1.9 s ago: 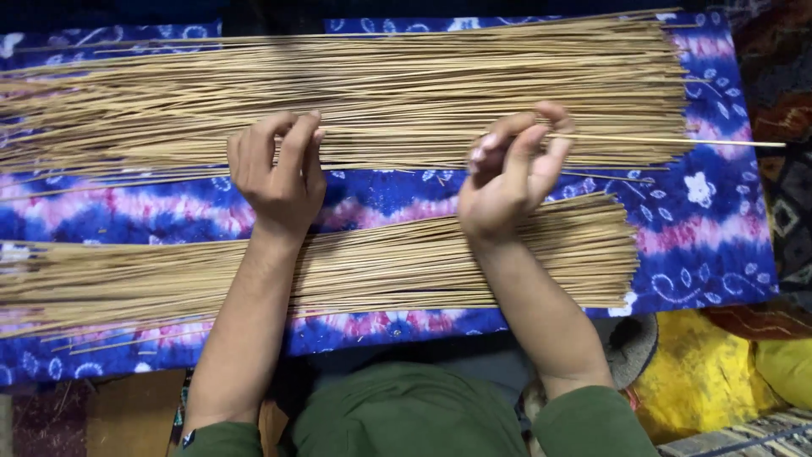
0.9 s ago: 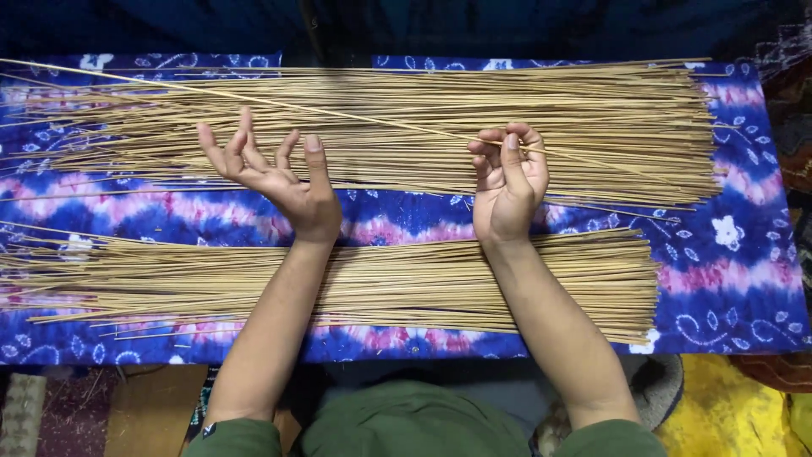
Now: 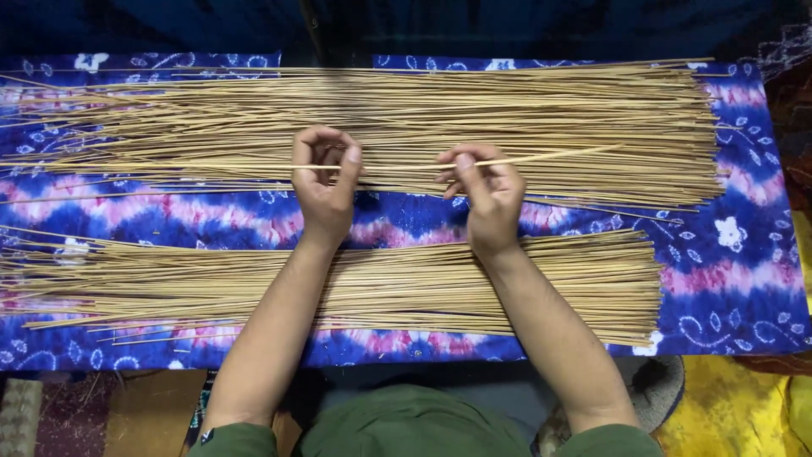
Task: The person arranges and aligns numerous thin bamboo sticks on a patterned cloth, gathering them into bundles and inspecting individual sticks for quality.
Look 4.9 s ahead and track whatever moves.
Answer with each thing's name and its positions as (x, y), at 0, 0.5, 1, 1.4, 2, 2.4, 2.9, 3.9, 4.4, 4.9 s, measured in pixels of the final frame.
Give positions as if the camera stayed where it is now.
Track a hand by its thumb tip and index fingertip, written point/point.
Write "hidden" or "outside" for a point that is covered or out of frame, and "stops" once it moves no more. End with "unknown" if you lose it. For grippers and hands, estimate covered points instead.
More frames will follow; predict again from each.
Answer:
thin bamboo stick: (311, 166) (288, 168) (282, 165) (327, 168) (410, 183) (423, 175) (469, 172) (589, 154) (593, 156) (591, 160)
left hand: (358, 148)/(337, 135) (356, 149)/(335, 132) (375, 155)/(345, 126) (361, 152)/(336, 128) (381, 162)/(359, 129) (362, 151)/(351, 124) (367, 153)/(357, 123) (377, 161)/(384, 138) (391, 168)/(394, 145) (382, 162)/(388, 143)
right hand: (465, 154)/(457, 150) (475, 146)/(455, 137) (478, 151)/(493, 111) (469, 157)/(494, 125) (445, 164)/(460, 142) (469, 151)/(487, 133) (472, 151)/(494, 130) (455, 154)/(470, 134) (441, 160)/(449, 144) (439, 163)/(444, 143)

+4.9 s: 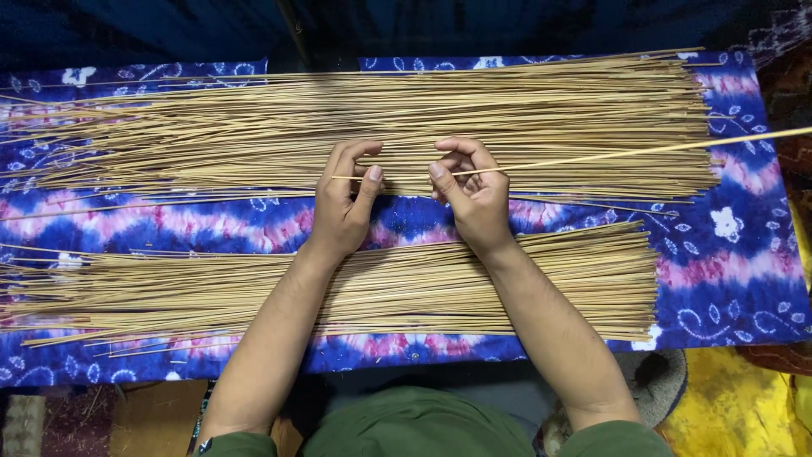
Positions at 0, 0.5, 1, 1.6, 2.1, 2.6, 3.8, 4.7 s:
thin bamboo stick: (584, 159) (583, 170) (583, 178) (583, 169) (582, 169) (582, 161) (570, 150) (558, 153)
left hand: (376, 165)/(382, 145) (374, 165)/(379, 141) (370, 165)/(381, 146) (368, 163)/(379, 144) (368, 163)/(379, 143) (367, 164)/(379, 145) (349, 151)/(327, 122) (359, 149)/(320, 123)
right hand: (433, 164)/(438, 145) (429, 168)/(439, 149) (430, 171)/(440, 154) (431, 169)/(436, 160) (433, 167)/(438, 159) (433, 169)/(444, 154) (453, 148)/(462, 133) (461, 144)/(452, 132)

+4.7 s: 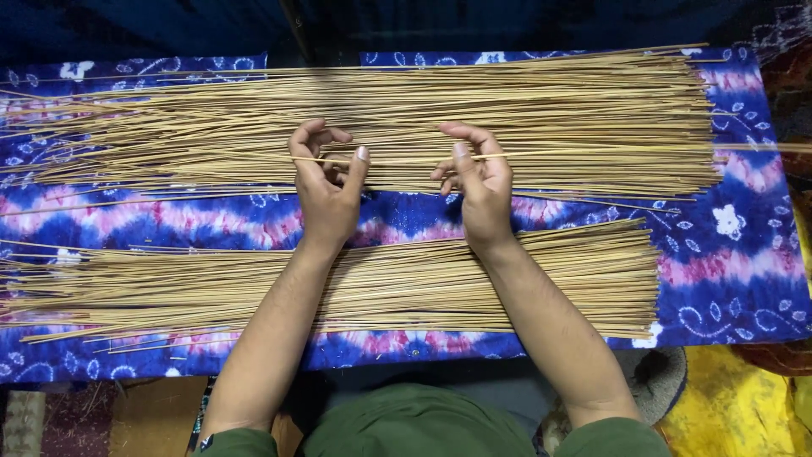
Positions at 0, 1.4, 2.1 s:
thin bamboo stick: (558, 151) (423, 164) (371, 173)
left hand: (359, 148)/(320, 122) (337, 148)/(293, 123) (353, 160)/(305, 127)
right hand: (461, 142)/(452, 130) (479, 142)/(467, 113) (458, 156)/(444, 130)

